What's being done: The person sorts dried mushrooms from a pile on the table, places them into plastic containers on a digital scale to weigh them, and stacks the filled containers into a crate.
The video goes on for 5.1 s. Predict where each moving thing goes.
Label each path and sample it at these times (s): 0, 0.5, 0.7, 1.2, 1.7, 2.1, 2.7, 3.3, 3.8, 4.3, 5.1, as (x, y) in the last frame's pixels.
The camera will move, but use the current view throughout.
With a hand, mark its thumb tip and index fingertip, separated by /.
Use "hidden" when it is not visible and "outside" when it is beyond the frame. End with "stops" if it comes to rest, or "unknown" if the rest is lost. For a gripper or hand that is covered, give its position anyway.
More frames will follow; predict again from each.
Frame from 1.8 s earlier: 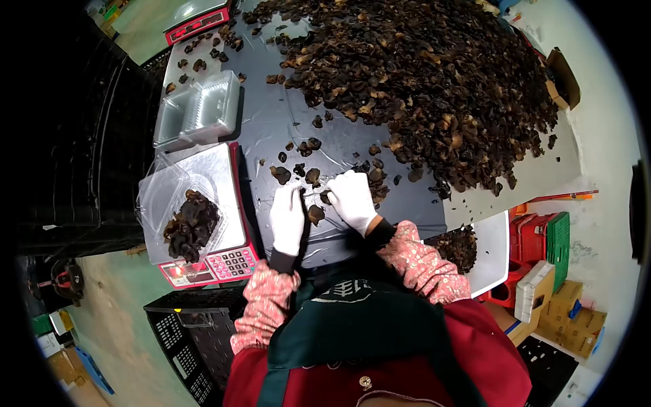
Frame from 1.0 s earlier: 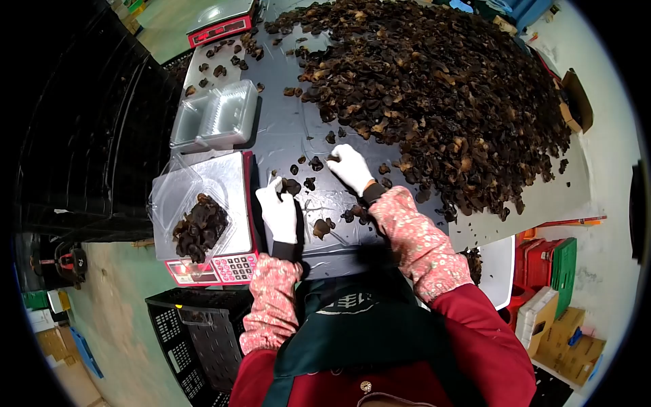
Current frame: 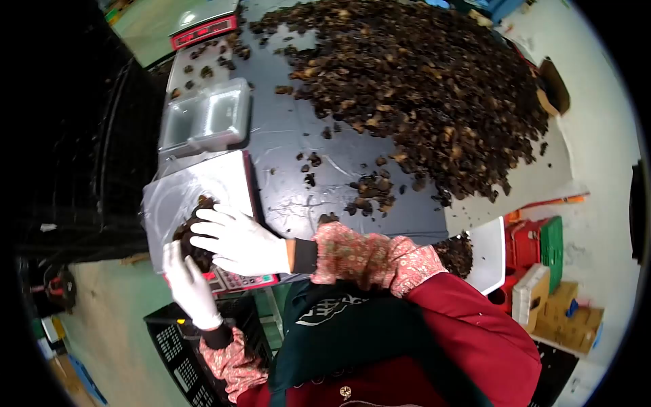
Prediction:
left hand: (184, 258)/(174, 244) (355, 198)/(350, 179) (338, 187)/(333, 168) (309, 185)/(310, 177) (358, 158)/(354, 149) (319, 174)/(319, 169) (305, 235)/(308, 217) (308, 225)/(315, 227) (193, 267)/(183, 255) (202, 259)/(186, 241) (346, 189)/(346, 173)
right hand: (220, 257)/(202, 237) (378, 184)/(376, 178) (397, 176)/(391, 166) (378, 182)/(381, 178) (426, 189)/(421, 184) (405, 194)/(402, 185) (423, 188)/(422, 177) (357, 236)/(353, 222) (264, 221)/(254, 212) (278, 202)/(270, 189) (371, 200)/(387, 175)

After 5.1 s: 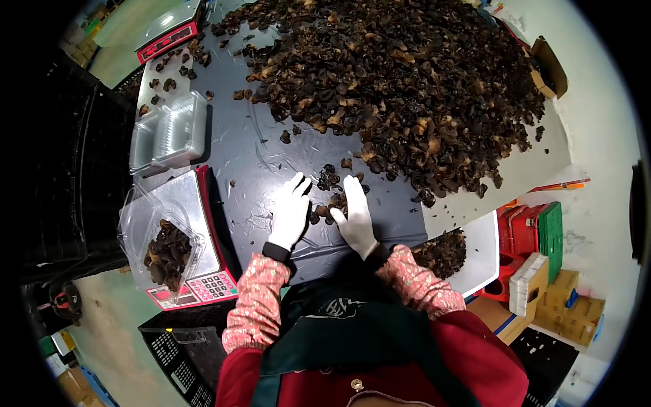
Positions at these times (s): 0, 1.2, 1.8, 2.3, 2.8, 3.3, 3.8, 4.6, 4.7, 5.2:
left hand: (304, 199)/(303, 181) (454, 250)/(460, 241) (331, 178)/(324, 157) (290, 181)/(287, 173) (305, 182)/(295, 176) (268, 228)/(260, 217) (149, 291)/(138, 286) (200, 274)/(193, 265) (253, 256)/(251, 247) (293, 183)/(291, 175)
right hand: (332, 209)/(349, 180) (497, 238)/(497, 232) (362, 161)/(362, 143) (379, 179)/(369, 170) (320, 155)/(317, 148) (267, 162)/(263, 154) (162, 234)/(152, 211) (380, 171)/(370, 172) (370, 187)/(362, 188) (334, 190)/(337, 179)

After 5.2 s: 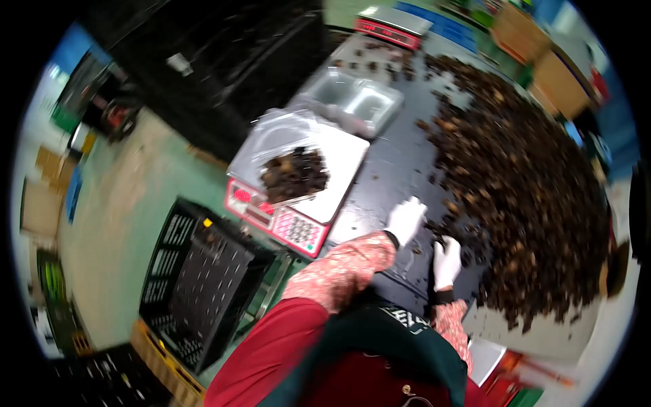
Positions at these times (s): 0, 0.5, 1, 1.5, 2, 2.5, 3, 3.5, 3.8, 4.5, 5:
clear plastic clamshell container: (291, 161) (291, 161) (291, 161) (291, 161) (291, 161) (291, 161) (297, 174) (263, 195) (204, 248) hidden hidden
left hand: (418, 215)/(421, 209) (387, 236)/(392, 227) (240, 202)/(244, 194) (223, 199)/(226, 190) (185, 209)/(190, 199) (261, 201)/(261, 188) (259, 199)/(264, 188) (227, 224)/(230, 208) (185, 277)/(192, 259) (180, 233)/(174, 231) (380, 107)/(370, 107)
right hand: (438, 243)/(444, 238) (437, 228)/(437, 222) (291, 177)/(289, 166) (283, 168)/(290, 160) (400, 228)/(407, 220) (317, 123)/(329, 117) (334, 187)/(342, 189) (301, 212)/(299, 223) (228, 293)/(222, 282) (280, 279)/(279, 274) (377, 273)/(375, 268)

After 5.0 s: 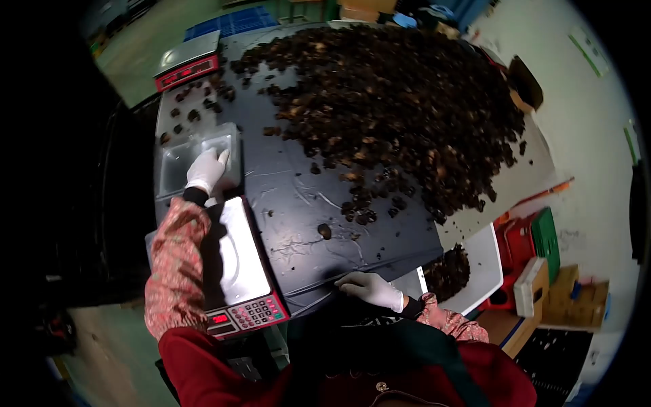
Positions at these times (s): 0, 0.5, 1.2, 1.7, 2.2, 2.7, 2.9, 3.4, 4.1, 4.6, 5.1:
clear plastic clamshell container: (198, 163) (198, 156) (174, 202) (207, 261) stops
left hand: (223, 154)/(216, 160) (214, 145)/(209, 138) (172, 244)/(170, 240) (281, 280)/(276, 271) (327, 232)/(326, 222) (354, 208)/(347, 202) (335, 211)/(333, 203) (367, 204)/(360, 198) (357, 231)/(350, 230) (184, 290)/(180, 286) (217, 273)/(204, 263)
right hand: (344, 288)/(338, 284) (390, 250)/(384, 250) (390, 215)/(384, 207) (364, 211)/(360, 207) (394, 220)/(392, 214) (409, 202)/(402, 189) (387, 198)/(387, 190) (418, 204)/(415, 206) (400, 198)/(399, 198) (222, 268)/(212, 260) (353, 213)/(352, 209)

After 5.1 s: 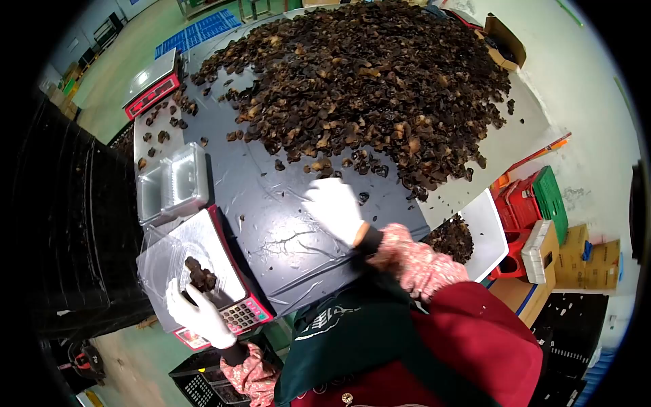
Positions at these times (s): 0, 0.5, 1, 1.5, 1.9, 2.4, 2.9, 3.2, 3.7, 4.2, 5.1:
left hand: (190, 284)/(178, 277) (325, 177)/(321, 168) (329, 161)/(321, 156) (301, 190)/(295, 183) (280, 195)/(279, 200) (265, 211)/(270, 204) (277, 200)/(273, 187) (314, 190)/(304, 183) (264, 237)/(263, 228) (170, 300)/(161, 288) (195, 304)/(182, 291)
right hand: (313, 207)/(312, 202) (439, 237)/(437, 232) (351, 158)/(360, 132) (359, 185)/(348, 180) (359, 187)/(355, 177) (331, 151)/(328, 149) (341, 154)/(342, 150) (321, 173)/(318, 161) (326, 219)/(309, 193) (312, 194)/(308, 183) (280, 227)/(273, 215)

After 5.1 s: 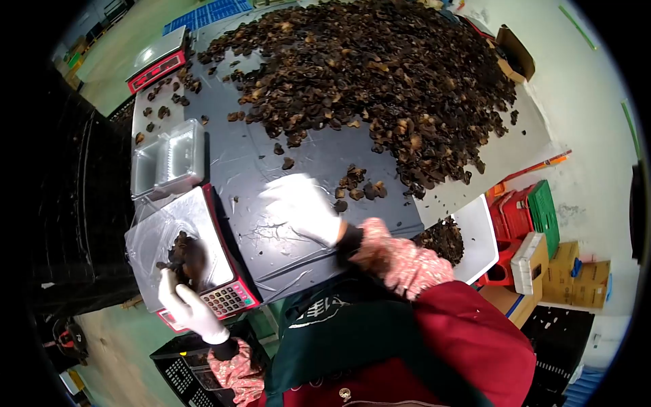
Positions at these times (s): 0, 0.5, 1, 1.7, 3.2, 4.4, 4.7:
left hand: (181, 284)/(169, 269) (348, 180)/(345, 171) (321, 178)/(320, 173) (319, 213)/(319, 208) (162, 282)/(150, 273) (290, 181)/(287, 166) (292, 178)/(287, 176)
right hand: (275, 210)/(270, 196) (376, 201)/(373, 194) (355, 168)/(352, 153) (399, 177)/(392, 173) (161, 261)/(157, 254) (423, 223)/(423, 209) (336, 178)/(342, 160)

